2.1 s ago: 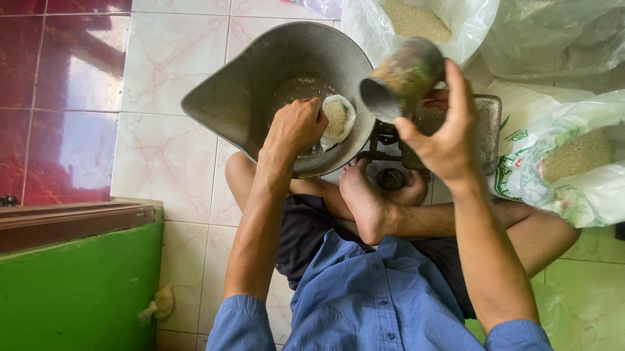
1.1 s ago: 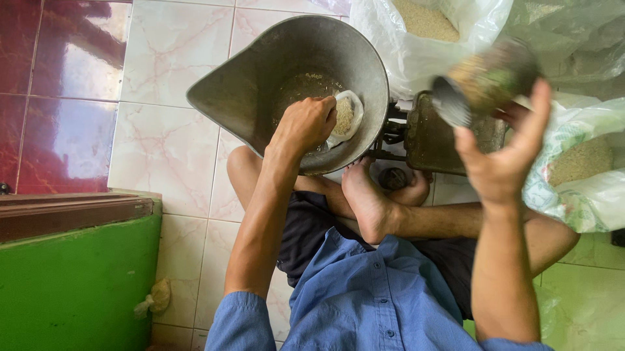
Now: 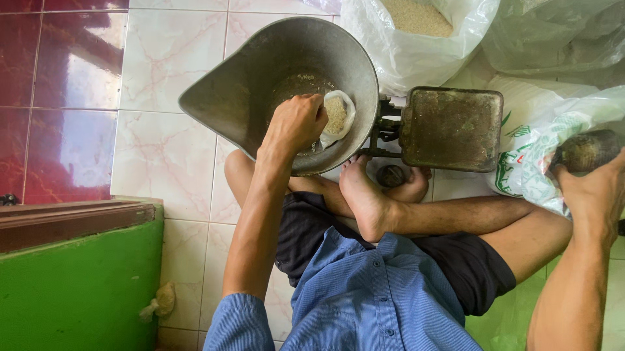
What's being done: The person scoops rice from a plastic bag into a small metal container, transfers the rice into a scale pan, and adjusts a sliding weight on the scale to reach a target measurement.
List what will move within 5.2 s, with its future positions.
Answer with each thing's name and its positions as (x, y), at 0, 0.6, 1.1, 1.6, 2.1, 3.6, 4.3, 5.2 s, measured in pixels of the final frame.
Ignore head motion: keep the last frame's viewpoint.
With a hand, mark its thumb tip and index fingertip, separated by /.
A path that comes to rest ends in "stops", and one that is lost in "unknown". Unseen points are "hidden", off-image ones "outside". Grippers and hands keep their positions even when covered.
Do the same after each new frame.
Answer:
worn metal tin can: (588, 152) (592, 142) (404, 88) (341, 85) (556, 82) (591, 117) (355, 72) (574, 85)
left hand: (319, 111)/(311, 117) (318, 110)/(308, 117) (317, 111)/(312, 112) (316, 112)/(309, 110) (322, 108)/(316, 115) (316, 111)/(309, 116) (315, 109)/(312, 113) (346, 139)/(332, 128)
right hand: (555, 167)/(623, 149) (592, 166)/(604, 159) (393, 129)/(445, 74) (346, 121)/(363, 64) (510, 123)/(605, 106) (603, 147)/(605, 128) (351, 111)/(394, 47) (543, 128)/(620, 104)

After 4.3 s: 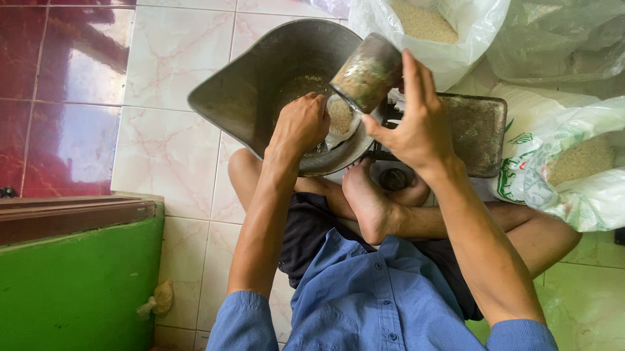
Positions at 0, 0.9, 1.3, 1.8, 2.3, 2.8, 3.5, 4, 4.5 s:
worn metal tin can: (368, 74) (582, 94) outside (587, 159) (596, 160) (572, 118) (364, 77) (368, 80) (620, 153)
left hand: (323, 111)/(319, 114) (354, 141)/(340, 130) (341, 131)/(334, 136) (335, 117)/(328, 126) (344, 110)/(339, 103) (333, 103)/(314, 109) (324, 111)/(314, 119) (326, 113)/(316, 120) (324, 117)/(313, 124)
right hand: (362, 112)/(408, 51) (551, 136)/outside outside (561, 171)/(607, 160) (575, 164)/(618, 156) (581, 138)/(603, 114) (361, 117)/(400, 55) (366, 120)/(407, 64) (621, 166)/(619, 194)

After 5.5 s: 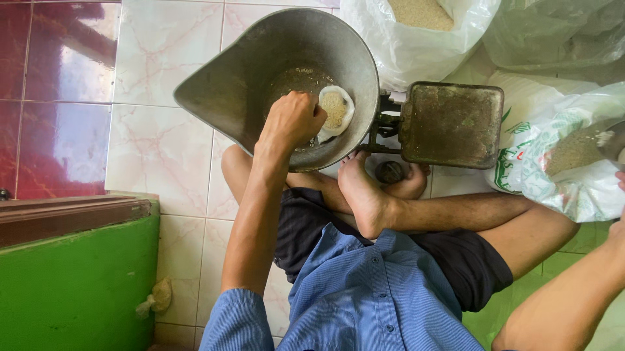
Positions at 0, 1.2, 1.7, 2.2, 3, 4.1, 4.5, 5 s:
worn metal tin can: (613, 141) (342, 75) (504, 80) (592, 156) (598, 144) (358, 64) (351, 60) (479, 70)
right hand: (611, 148)/(614, 147) (347, 111)/(366, 54) (466, 127)/(556, 98) (570, 172)/(624, 167) (608, 157)/(607, 151) (357, 104)/(394, 43) (347, 101)/(387, 40) (483, 88)/(480, 77)

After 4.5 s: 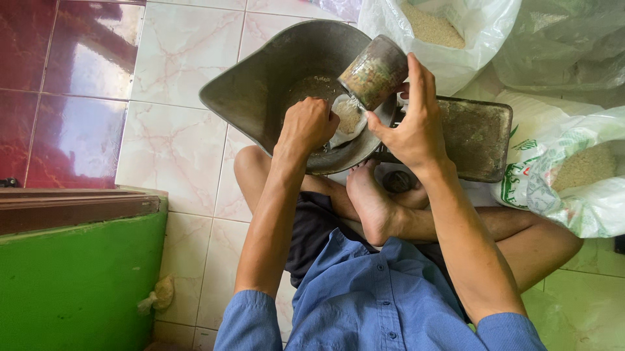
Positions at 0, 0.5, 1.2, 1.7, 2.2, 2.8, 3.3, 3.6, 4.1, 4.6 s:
worn metal tin can: (374, 72) (496, 88) (576, 165) stops
round dark metal scale weight: (396, 182) (396, 182) (396, 182) (398, 182) (400, 181) (442, 179) (485, 142) stops
left hand: (328, 116)/(318, 122) (324, 113)/(316, 119) (342, 135)/(340, 134) (340, 127)/(349, 104) (344, 119)/(349, 106) (338, 114)/(336, 105) (336, 95)/(340, 94) (337, 119)/(357, 116) (305, 196)/(308, 184) (256, 157)/(257, 148)
right hand: (368, 110)/(411, 55) (500, 105)/(498, 95) (593, 186)/outside (395, 185)/(407, 177) (404, 185)/(405, 181) (466, 185)/(460, 181) (503, 142)/(500, 141) (496, 168)/(507, 152) (435, 198)/(435, 195) (433, 199)/(433, 197)

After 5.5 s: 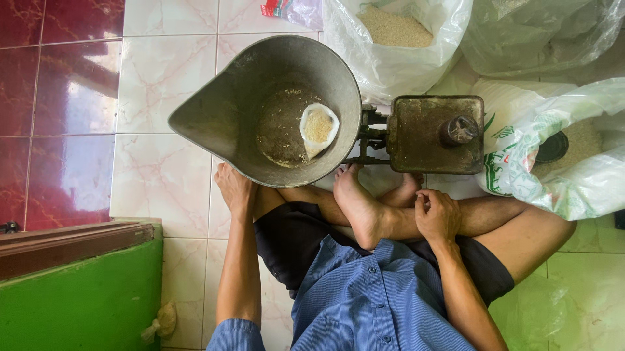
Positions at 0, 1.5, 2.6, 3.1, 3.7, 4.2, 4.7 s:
round dark metal scale weight: (459, 131) (459, 131) (450, 129) (449, 131) (442, 136) stops
left hand: (245, 166)/(247, 165) (247, 169)/(244, 169) (246, 165)/(247, 164) (244, 166)/(246, 164) (248, 166)/(245, 168) (182, 150)/(192, 140) (248, 130)/(254, 114)
right hand: (420, 195)/(419, 193) (483, 109)/(494, 107) (451, 115)/(458, 117) (451, 116)/(452, 121) (459, 123)/(454, 116) (516, 107)/(506, 89) (526, 106)/(511, 92)

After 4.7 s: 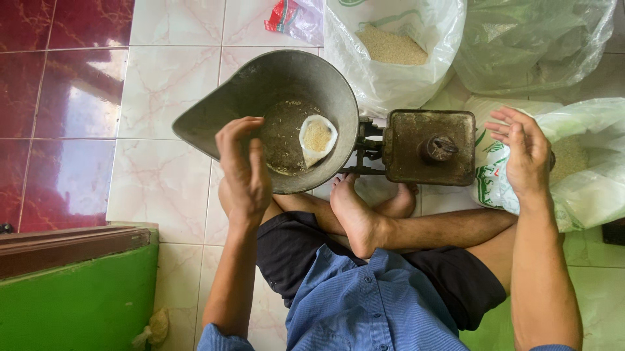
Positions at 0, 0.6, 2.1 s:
round dark metal scale weight: (438, 149) (439, 150) (375, 194)
left hand: (253, 139)/(260, 124) (333, 194)/(326, 168) (324, 189)/(329, 173)
right hand: (515, 124)/(501, 111) (443, 150)/(448, 151) (377, 196)/(380, 194)

